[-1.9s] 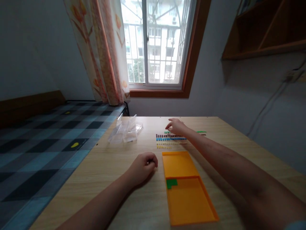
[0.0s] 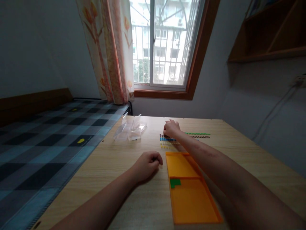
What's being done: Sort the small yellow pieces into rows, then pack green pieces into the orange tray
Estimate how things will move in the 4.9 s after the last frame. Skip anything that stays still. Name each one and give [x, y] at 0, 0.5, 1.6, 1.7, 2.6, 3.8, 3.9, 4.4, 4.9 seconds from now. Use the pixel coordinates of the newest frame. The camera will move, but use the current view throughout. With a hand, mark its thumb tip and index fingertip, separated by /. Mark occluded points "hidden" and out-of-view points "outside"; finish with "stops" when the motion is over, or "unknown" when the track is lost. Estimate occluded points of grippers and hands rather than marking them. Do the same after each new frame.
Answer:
small green piece: [164, 132] [170, 138] [182, 189] [179, 187] [179, 184] stops
left hand: [156, 164]/[161, 167] [156, 164]/[161, 166] [162, 169]/[169, 170] [162, 169]/[169, 170] [165, 174]/[172, 175] [165, 180]/[172, 178] [165, 180]/[171, 178] [163, 176]/[169, 174] [160, 165]/[163, 166]
right hand: [166, 131]/[164, 131] [172, 140]/[171, 141] [187, 192]/[180, 193] [186, 190]/[179, 191] [187, 187]/[179, 186] [185, 189]/[180, 191] [185, 189]/[180, 191] [186, 188]/[180, 189] [181, 137]/[177, 137]

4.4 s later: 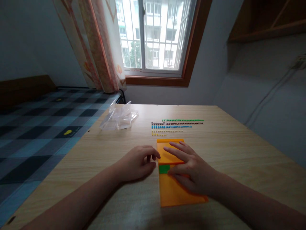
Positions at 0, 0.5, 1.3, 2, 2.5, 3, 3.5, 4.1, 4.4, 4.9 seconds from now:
small green piece: [163, 121] [163, 121] [160, 119] [160, 117] [177, 177] [173, 176] [169, 171] stops
left hand: [151, 164]/[158, 162] [149, 154]/[153, 154] [149, 154]/[154, 155] [151, 152]/[155, 154] [151, 154]/[156, 155] [151, 155]/[156, 156] [153, 161]/[159, 162] [153, 163]/[159, 166] [153, 164]/[158, 167] [152, 165]/[157, 168]
right hand: [174, 174]/[169, 175] [172, 125]/[168, 124] [161, 120]/[159, 119] [159, 118]/[159, 118] [180, 174]/[179, 179] [176, 176]/[175, 180] [174, 175]/[171, 179] [173, 175]/[167, 175] [173, 175]/[167, 177] [178, 164]/[172, 165]

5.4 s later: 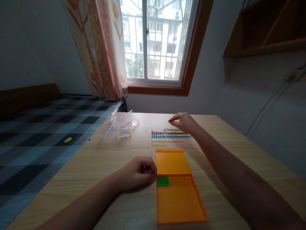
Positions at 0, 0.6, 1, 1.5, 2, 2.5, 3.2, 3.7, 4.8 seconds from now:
small green piece: [164, 130] [165, 129] [164, 129] [171, 114] [174, 186] [173, 186] [170, 179] stops
left hand: [153, 179]/[154, 180] [156, 176]/[155, 177] [156, 175]/[156, 176] [156, 174]/[156, 174] [156, 175]/[158, 174] [155, 177]/[158, 177] stops
right hand: [171, 123]/[169, 123] [165, 128]/[165, 128] [165, 129]/[164, 128] [171, 117]/[170, 116] [178, 186]/[175, 187] [177, 185]/[173, 187] [176, 183]/[168, 181] [177, 182]/[170, 182] [177, 183]/[171, 184]

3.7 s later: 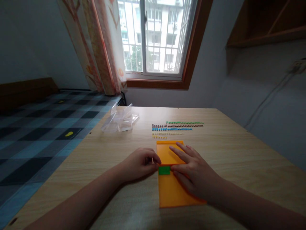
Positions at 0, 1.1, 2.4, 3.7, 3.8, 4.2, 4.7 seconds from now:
small green piece: [167, 123] [167, 123] [167, 123] [161, 123] [160, 123] [163, 118] [172, 179]
left hand: [155, 166]/[159, 167] [154, 167]/[158, 167] [153, 159]/[156, 160] stops
right hand: [177, 171]/[170, 171] [177, 172]/[171, 173] [176, 120]/[174, 119] [162, 123]/[162, 121] [161, 124]/[163, 121] [165, 121]/[166, 121] [177, 176]/[175, 178]

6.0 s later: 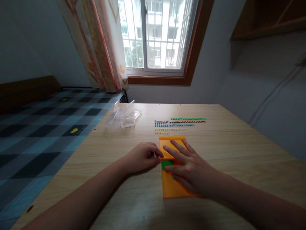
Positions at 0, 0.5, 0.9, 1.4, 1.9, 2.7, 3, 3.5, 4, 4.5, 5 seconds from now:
small green piece: [166, 170] [166, 170] [167, 172] [165, 170] [174, 178] [171, 171] [169, 171] stops
left hand: [158, 161]/[162, 160] [158, 161]/[162, 160] [158, 161]/[163, 160] [158, 160]/[164, 160] [158, 160]/[163, 160] [158, 160]/[163, 160] [158, 160]/[163, 161] [157, 160]/[163, 160] [158, 159]/[161, 160] [156, 154]/[160, 156] [155, 150]/[158, 152]
right hand: [174, 175]/[165, 172] [175, 175]/[165, 172] [177, 178]/[168, 176] [171, 177]/[163, 174] [184, 179]/[175, 181] [179, 174]/[171, 175] [177, 174]/[169, 176] [187, 148]/[181, 149] [191, 132]/[187, 133] [188, 127]/[184, 128] [174, 115]/[174, 116]

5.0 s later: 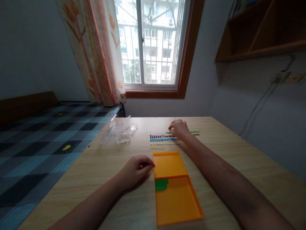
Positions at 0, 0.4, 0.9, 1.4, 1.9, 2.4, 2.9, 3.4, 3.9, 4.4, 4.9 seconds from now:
small green piece: [167, 133] [167, 133] [168, 133] [168, 132] [169, 127] [177, 189] [173, 204] stops
small green piece: [169, 133] [169, 133] [169, 133] [169, 132] [170, 127] [177, 189] [174, 200] [174, 199] [168, 186] [167, 187] [166, 186]
left hand: [151, 167]/[154, 169] [152, 167]/[155, 169] [152, 167]/[156, 169] [152, 167]/[156, 169] [152, 167]/[156, 168] [152, 168]/[156, 169] [152, 170]/[157, 172] [152, 171]/[157, 174] [153, 172]/[158, 175] [153, 173]/[158, 176] [154, 175]/[157, 178]
right hand: [171, 129]/[170, 130] [170, 131]/[169, 131] [169, 131]/[168, 132] [168, 132]/[168, 132] [170, 126]/[170, 127] [177, 185]/[177, 189] [175, 200]/[172, 201] [176, 199]/[178, 204] [171, 185]/[172, 189] [174, 188]/[174, 195] [173, 189]/[169, 193]

